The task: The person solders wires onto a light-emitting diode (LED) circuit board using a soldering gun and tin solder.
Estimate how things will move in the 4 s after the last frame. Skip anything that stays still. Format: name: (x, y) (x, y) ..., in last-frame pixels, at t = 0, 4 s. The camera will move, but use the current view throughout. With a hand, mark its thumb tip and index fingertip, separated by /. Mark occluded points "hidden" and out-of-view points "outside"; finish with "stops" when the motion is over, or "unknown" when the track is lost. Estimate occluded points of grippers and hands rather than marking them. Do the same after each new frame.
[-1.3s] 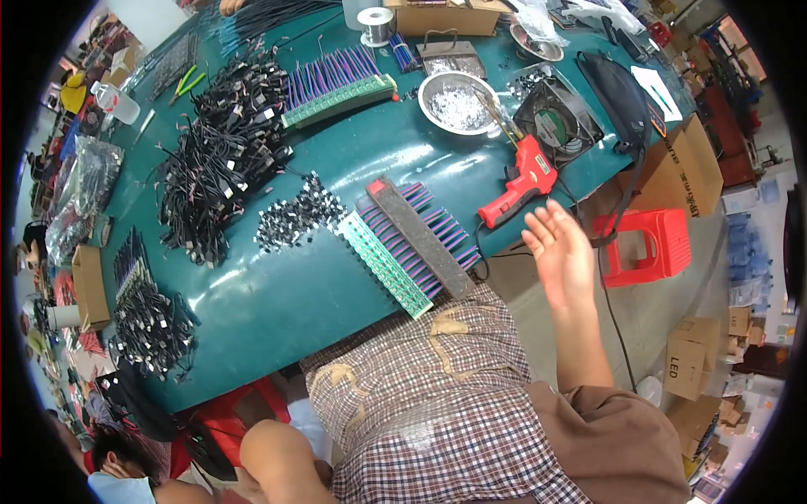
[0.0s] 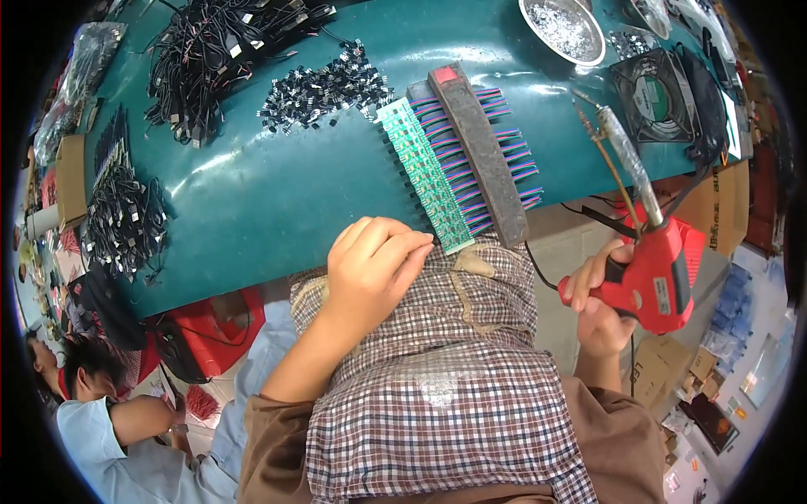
red soldering gun: (653, 271) (577, 340)
right hand: (591, 306)/(616, 242) (535, 355)/(544, 340)

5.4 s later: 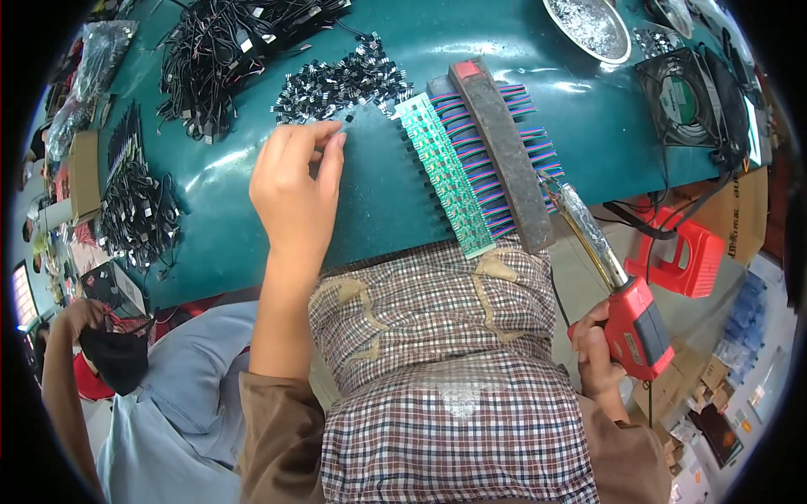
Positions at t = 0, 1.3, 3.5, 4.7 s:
red soldering gun: (634, 321) (587, 348) (586, 349) (674, 142)
small black pin connector: (343, 127) (458, 246) (458, 247) hidden
left hand: (342, 142)/(338, 132) (447, 249)/(445, 247) (445, 250)/(446, 247) (391, 231)/(384, 235)
right hand: (586, 329)/(589, 309) (549, 361)/(556, 348) (548, 360)/(559, 352) (654, 145)/(636, 130)

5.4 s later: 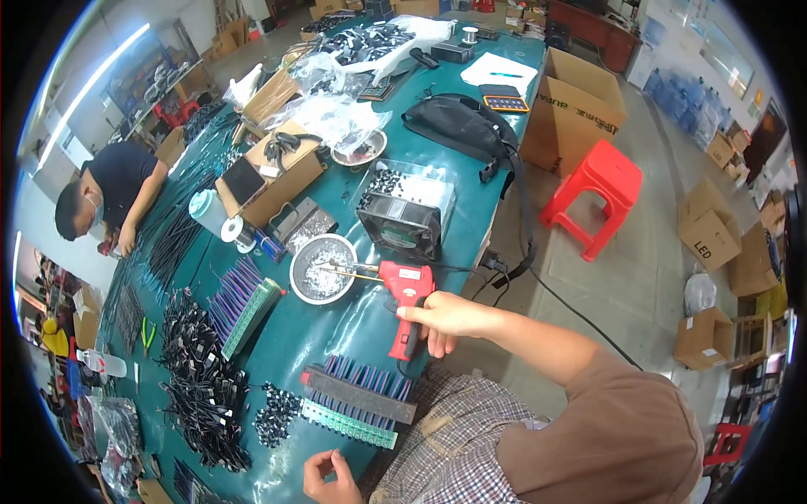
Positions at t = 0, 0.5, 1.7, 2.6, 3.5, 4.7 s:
black waist bag: (460, 123) (460, 123) (435, 151) (449, 144) (449, 144) (437, 161)
clear plastic tray of small connectors: (406, 195) (406, 195) (406, 195) (417, 177) (252, 156) (253, 165)
left hand: (336, 453)/(331, 452) (330, 452)/(326, 453) (295, 460)/(293, 460) (305, 465)/(302, 466) (290, 468)/(287, 468) (261, 391)/(255, 386)
right hand: (398, 310)/(421, 336) (469, 122)/(491, 112) (461, 189)/(464, 151) (467, 202)/(466, 197) (277, 174)/(279, 167) (454, 183)/(457, 163)

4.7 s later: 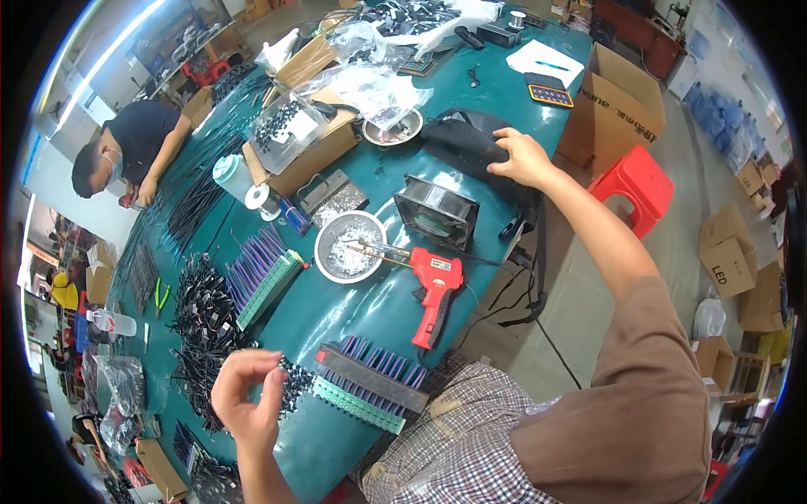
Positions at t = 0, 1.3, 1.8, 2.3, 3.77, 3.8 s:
black waist bag: (477, 145) (492, 173) (481, 167) (480, 171) (456, 150) (456, 150)
left hand: (276, 369)/(270, 364) (442, 161)/(434, 147) (419, 157)/(414, 150) (415, 157)/(411, 152) (317, 428)/(312, 415) (326, 435)/(322, 423)
right hand: (492, 170)/(497, 150) (441, 129)/(443, 128) (539, 184)/(546, 187) (539, 232)/(550, 231) (455, 319)/(451, 312) (452, 324)/(448, 316)

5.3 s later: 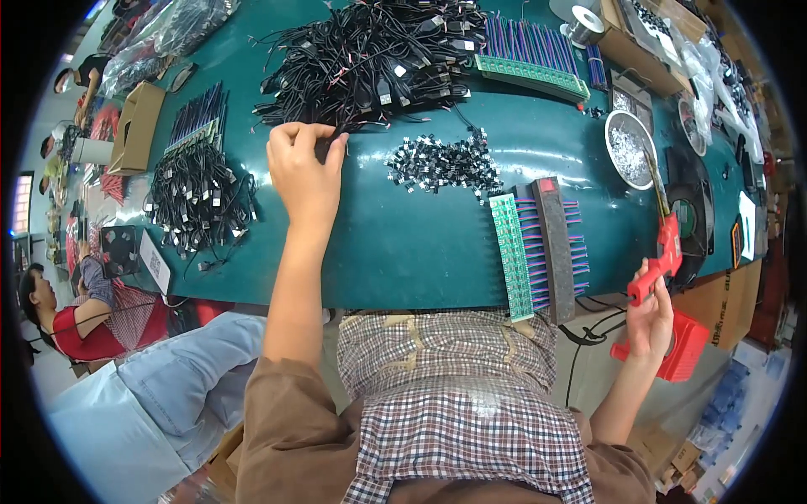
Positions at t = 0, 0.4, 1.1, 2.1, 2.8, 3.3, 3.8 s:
red soldering gun: (668, 248) (697, 310) (641, 343) (596, 305) (605, 304) (604, 291) (623, 308)
short black USB cable: (325, 141) (362, 246) (409, 243) (485, 329) (471, 297) (473, 285) (468, 215)
left hand: (340, 140)/(324, 134) (353, 253)/(351, 233) (425, 247)/(419, 238) (498, 333)/(507, 321) (492, 295)/(489, 288) (493, 284)/(492, 276) (487, 209)/(487, 206)
right hand: (660, 281)/(651, 261) (656, 348)/(675, 295) (582, 382)/(610, 331) (505, 343)/(542, 301) (525, 335)/(556, 290) (524, 335)/(553, 284) (582, 370)/(588, 315)

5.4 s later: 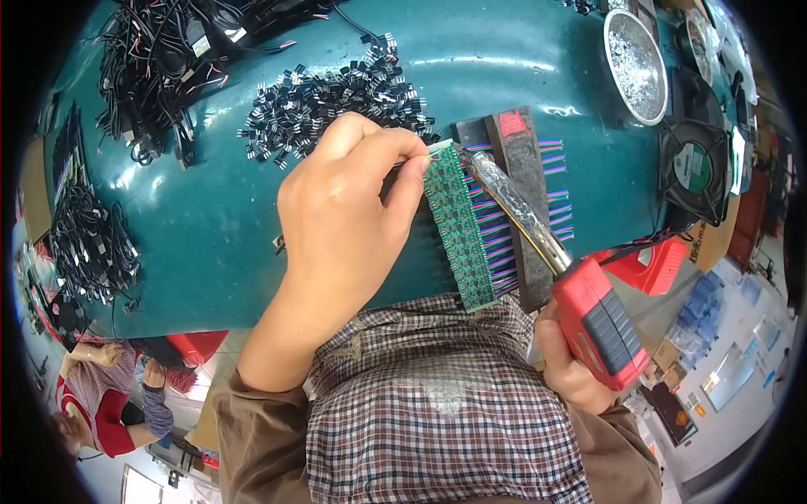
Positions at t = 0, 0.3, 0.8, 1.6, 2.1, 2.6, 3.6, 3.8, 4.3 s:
red soldering gun: (590, 309) (584, 307) (594, 309) (589, 312) (595, 311) (606, 308) (668, 291) (665, 293) (668, 303)
short black USB cable: (388, 180) (391, 179) (391, 179) (392, 181) (393, 185) (401, 180) (326, 191) stops
left hand: (412, 159)/(414, 148) (413, 159)/(415, 149) (413, 159)/(414, 152) (414, 164)/(414, 154) (413, 168)/(410, 165) (415, 166)/(412, 165) (181, 84)/(167, 89) (194, 78)/(180, 90) (106, 158)/(115, 142)
right hand: (535, 323)/(543, 305) (526, 322)/(534, 307) (527, 330)/(538, 303) (522, 335)/(534, 313) (528, 333)/(538, 305) (542, 325)/(554, 303) (628, 291)/(633, 276) (625, 293)/(631, 278) (627, 303)/(632, 286)

